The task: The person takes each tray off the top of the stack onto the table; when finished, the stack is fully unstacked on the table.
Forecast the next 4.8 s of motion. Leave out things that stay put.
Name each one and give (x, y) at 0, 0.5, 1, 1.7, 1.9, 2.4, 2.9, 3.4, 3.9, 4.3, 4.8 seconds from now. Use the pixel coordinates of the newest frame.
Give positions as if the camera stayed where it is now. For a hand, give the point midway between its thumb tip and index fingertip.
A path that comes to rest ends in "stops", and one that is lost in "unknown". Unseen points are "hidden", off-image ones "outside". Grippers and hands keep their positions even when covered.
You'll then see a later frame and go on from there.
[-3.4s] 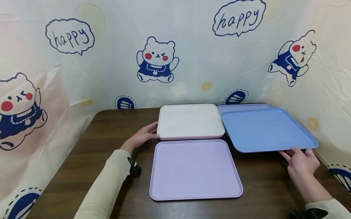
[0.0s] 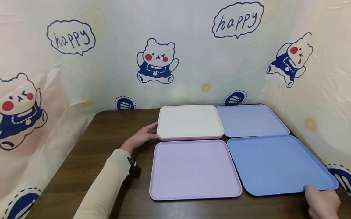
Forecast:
white tray: (190, 121) (190, 121) (190, 121) (190, 121) (190, 121) (190, 121) (190, 121) (188, 120) (187, 119) (182, 118) (172, 120)
left hand: (154, 129) (154, 129) (154, 129) (154, 129) (154, 128) (155, 128) (154, 128) (151, 126) (150, 124) (145, 122) (131, 124)

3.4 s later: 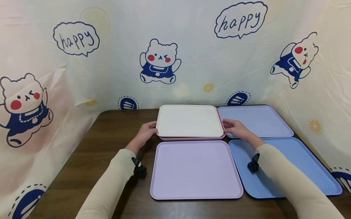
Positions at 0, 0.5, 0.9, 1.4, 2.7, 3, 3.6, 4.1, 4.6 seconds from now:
white tray: (190, 120) (189, 119) (184, 118) (174, 120) (119, 125) (118, 129) (123, 129) (127, 126) (130, 125)
left hand: (153, 126) (152, 124) (147, 122) (134, 123) (74, 138) (74, 140) (80, 139) (86, 138) (93, 138)

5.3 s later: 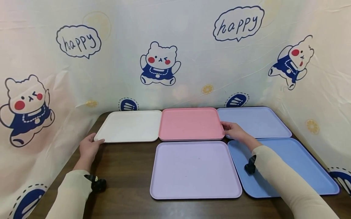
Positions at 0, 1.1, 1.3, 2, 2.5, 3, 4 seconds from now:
pink tray: (191, 123) (191, 123) (191, 123) (191, 124) (191, 124) (189, 122) (164, 124)
left hand: (94, 136) (149, 125) (153, 126) (156, 129) (156, 130) (152, 125) (123, 129)

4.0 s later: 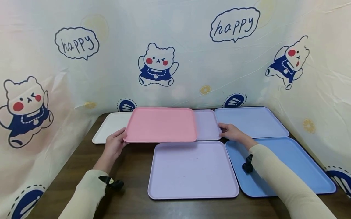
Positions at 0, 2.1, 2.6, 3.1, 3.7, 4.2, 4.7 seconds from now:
pink tray: (162, 125) (107, 167) (107, 168) (108, 169) (109, 171) stops
left hand: (121, 130) (54, 175) unknown

